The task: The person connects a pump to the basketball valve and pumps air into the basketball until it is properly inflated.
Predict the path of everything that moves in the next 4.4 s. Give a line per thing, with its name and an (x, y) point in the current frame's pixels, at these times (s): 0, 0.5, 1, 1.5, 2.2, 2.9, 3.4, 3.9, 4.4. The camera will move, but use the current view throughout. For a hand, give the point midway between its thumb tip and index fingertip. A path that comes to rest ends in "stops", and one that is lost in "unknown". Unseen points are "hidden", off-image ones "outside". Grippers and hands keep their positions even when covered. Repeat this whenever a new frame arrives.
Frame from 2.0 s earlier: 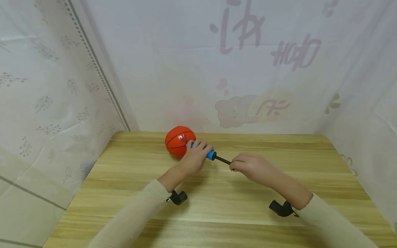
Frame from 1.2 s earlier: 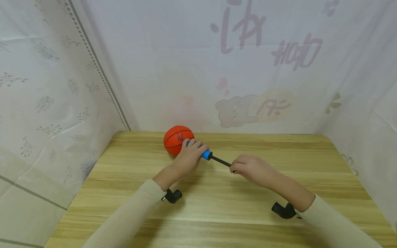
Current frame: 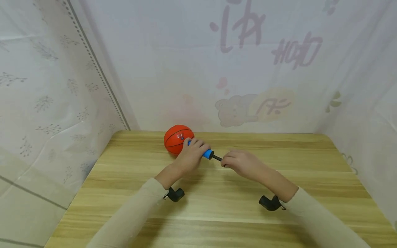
right hand: (219, 168) (232, 173) (214, 164) (221, 169) (226, 170) (217, 168) (228, 176) (215, 167) (224, 173)

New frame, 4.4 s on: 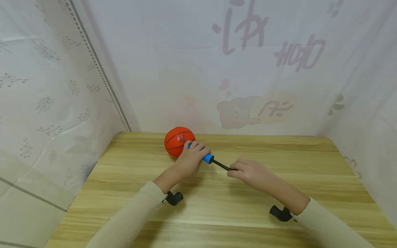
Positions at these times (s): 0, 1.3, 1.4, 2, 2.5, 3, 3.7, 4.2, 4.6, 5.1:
right hand: (226, 176) (222, 173) (226, 176) (226, 175) (216, 169) (235, 181) (216, 169) (223, 173) (235, 179) (218, 168)

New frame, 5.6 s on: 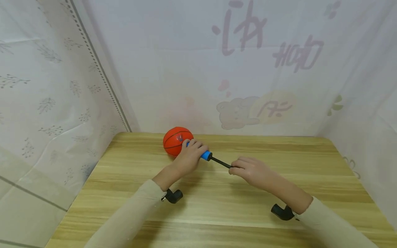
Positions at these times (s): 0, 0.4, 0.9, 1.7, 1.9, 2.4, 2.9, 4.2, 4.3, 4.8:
right hand: (226, 173) (230, 175) (214, 166) (232, 177) (226, 173) (216, 168) (232, 179) (228, 175) (233, 178) (223, 172)

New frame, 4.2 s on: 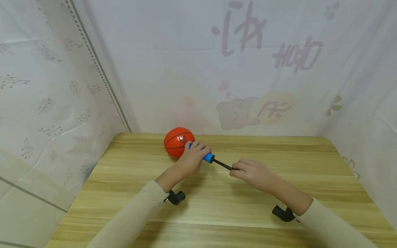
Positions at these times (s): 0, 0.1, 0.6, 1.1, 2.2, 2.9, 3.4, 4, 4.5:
right hand: (228, 175) (233, 178) (223, 173) (215, 168) (223, 173) (221, 172) (232, 181) (215, 168) (222, 173)

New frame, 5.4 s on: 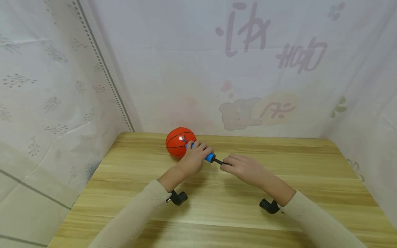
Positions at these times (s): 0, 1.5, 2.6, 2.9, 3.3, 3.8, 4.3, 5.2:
small orange basketball: (181, 143) (182, 143) (185, 145) (189, 145) (191, 145) stops
blue hand pump with black plunger: (205, 154) (207, 155) (217, 157) (219, 157) (221, 154) stops
left hand: (203, 157) (205, 159) (206, 151) (191, 146) (192, 147) (194, 145) stops
right hand: (219, 169) (225, 171) (233, 169) (234, 169) (235, 165) (234, 166) (229, 158) (202, 153)

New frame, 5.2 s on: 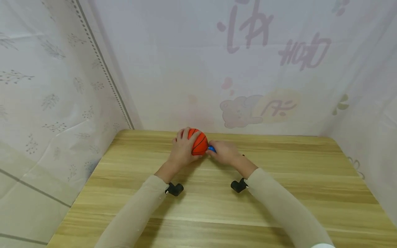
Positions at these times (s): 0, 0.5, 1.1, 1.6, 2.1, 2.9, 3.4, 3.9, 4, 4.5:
blue hand pump with black plunger: (223, 152) (225, 153) (226, 154) (227, 154) (227, 154) (228, 156) stops
right hand: (203, 151) (205, 151) (207, 153) (207, 153) (207, 154) (210, 156) stops

